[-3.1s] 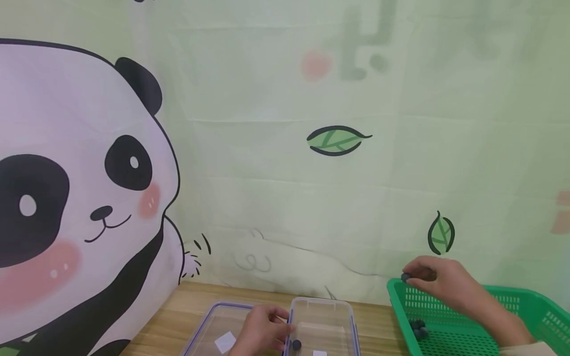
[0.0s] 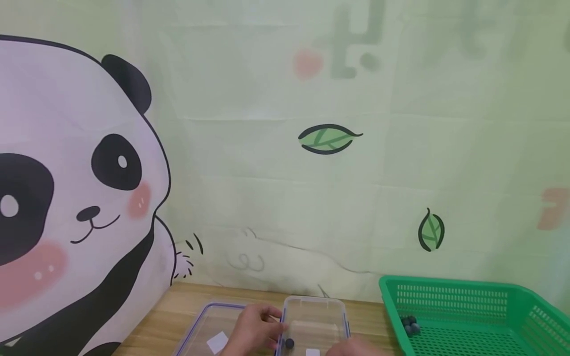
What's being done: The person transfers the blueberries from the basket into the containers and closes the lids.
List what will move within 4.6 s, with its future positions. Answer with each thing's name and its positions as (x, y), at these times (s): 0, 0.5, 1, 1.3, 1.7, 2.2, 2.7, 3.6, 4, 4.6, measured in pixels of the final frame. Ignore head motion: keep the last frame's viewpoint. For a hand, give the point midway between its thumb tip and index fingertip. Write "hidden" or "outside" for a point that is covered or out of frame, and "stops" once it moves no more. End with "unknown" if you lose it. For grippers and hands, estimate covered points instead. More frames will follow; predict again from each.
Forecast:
dark blueberry: (415, 327) (415, 327) (415, 327) (415, 327) (415, 327) (415, 327) (415, 327) (418, 330) (417, 329) (414, 309)

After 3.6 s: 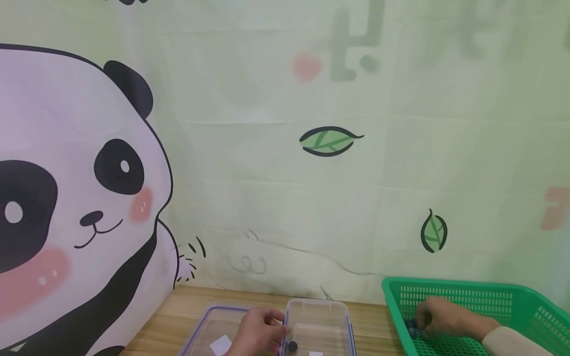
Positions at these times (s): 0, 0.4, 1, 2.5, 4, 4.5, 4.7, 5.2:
dark blueberry: (421, 331) (421, 331) (418, 311) (382, 295) hidden hidden hidden hidden
right hand: (408, 320) (406, 320) (403, 300) (372, 288) unknown

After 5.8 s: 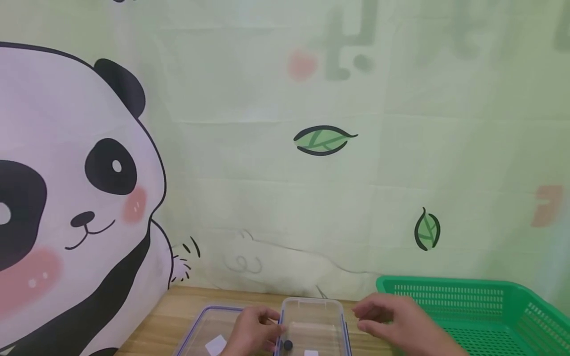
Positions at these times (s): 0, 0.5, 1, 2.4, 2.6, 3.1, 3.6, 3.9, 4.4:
dark blueberry: (411, 321) (411, 321) (411, 321) (411, 321) (411, 321) (412, 321) (410, 311) (403, 278) (384, 284)
right hand: (346, 310) (369, 287) (387, 267) (395, 300) (396, 304) (399, 312) (394, 299) (388, 271) (373, 277)

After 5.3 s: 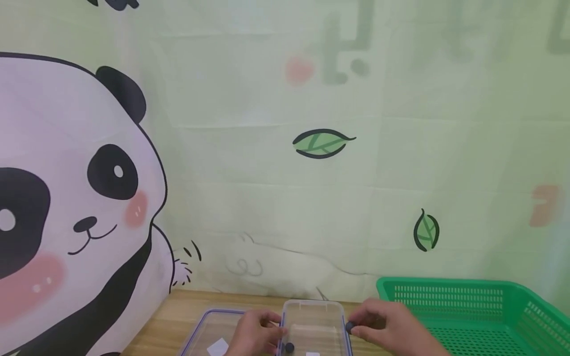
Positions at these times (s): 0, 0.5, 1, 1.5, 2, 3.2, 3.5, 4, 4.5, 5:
dark blueberry: (350, 326) (336, 355) hidden hidden hidden (293, 325) stops
right hand: (342, 316) (330, 341) outside outside (323, 355) (385, 278) (390, 279) (391, 295) (391, 310) (392, 314)

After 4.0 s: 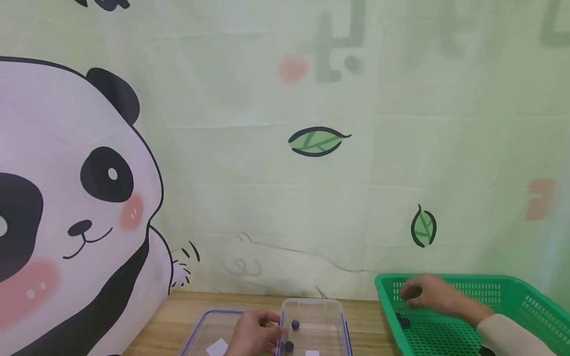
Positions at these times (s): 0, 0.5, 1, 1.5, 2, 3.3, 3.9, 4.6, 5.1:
dark blueberry: (405, 323) (405, 323) (406, 323) (405, 322) (403, 309) (376, 286) (352, 316) hidden hidden
right hand: (389, 292) (390, 306) (391, 310) (391, 308) (390, 296) (370, 277) (346, 302) (326, 351) unknown

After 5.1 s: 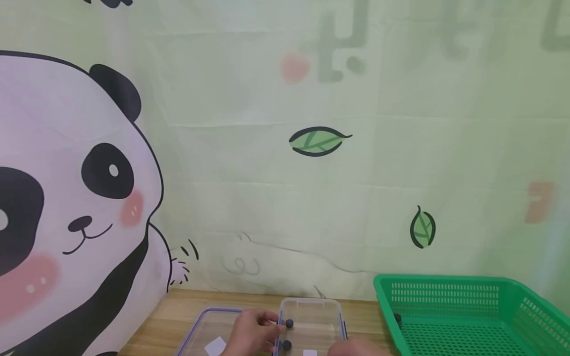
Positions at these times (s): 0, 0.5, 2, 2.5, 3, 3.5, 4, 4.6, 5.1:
dark blueberry: (397, 318) (397, 318) (397, 318) (397, 318) (397, 318) (398, 317) (403, 319) (404, 289) (407, 268)

